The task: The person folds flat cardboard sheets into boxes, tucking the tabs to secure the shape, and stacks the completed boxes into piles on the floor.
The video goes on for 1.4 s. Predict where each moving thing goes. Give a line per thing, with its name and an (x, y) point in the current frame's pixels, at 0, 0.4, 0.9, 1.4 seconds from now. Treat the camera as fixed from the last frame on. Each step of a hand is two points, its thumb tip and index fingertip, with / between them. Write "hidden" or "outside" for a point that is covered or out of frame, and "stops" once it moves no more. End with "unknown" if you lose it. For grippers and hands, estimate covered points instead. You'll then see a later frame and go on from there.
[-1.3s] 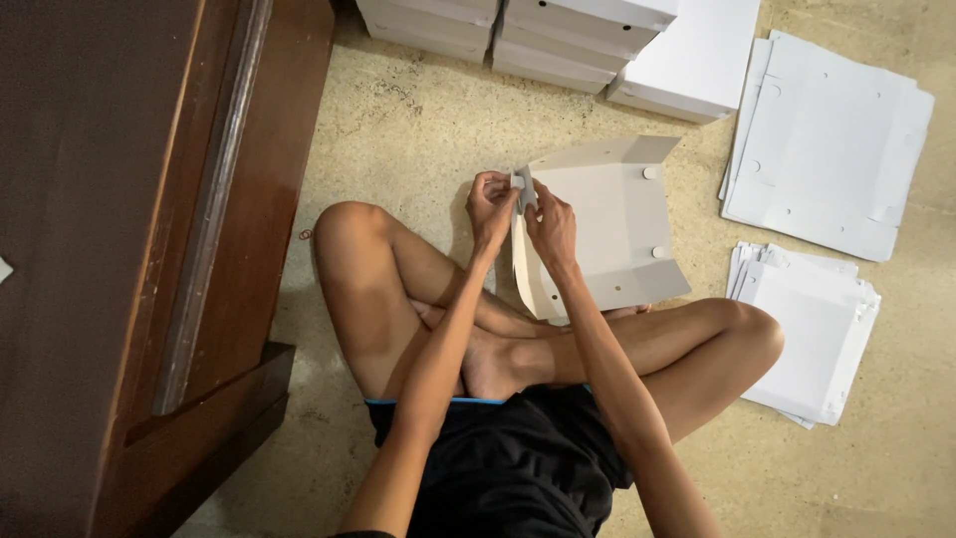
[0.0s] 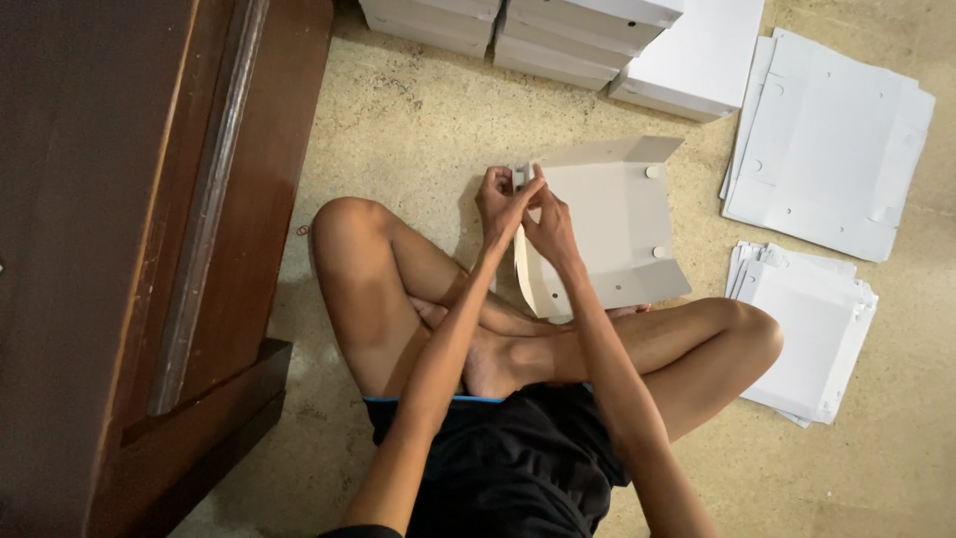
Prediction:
left hand: (541, 180)/(515, 178) (535, 184)/(512, 177) (529, 179)/(525, 177) (535, 261)/(519, 243)
right hand: (515, 208)/(524, 177) (528, 295)/(525, 270) (542, 238)/(540, 248) (530, 237)/(550, 253)

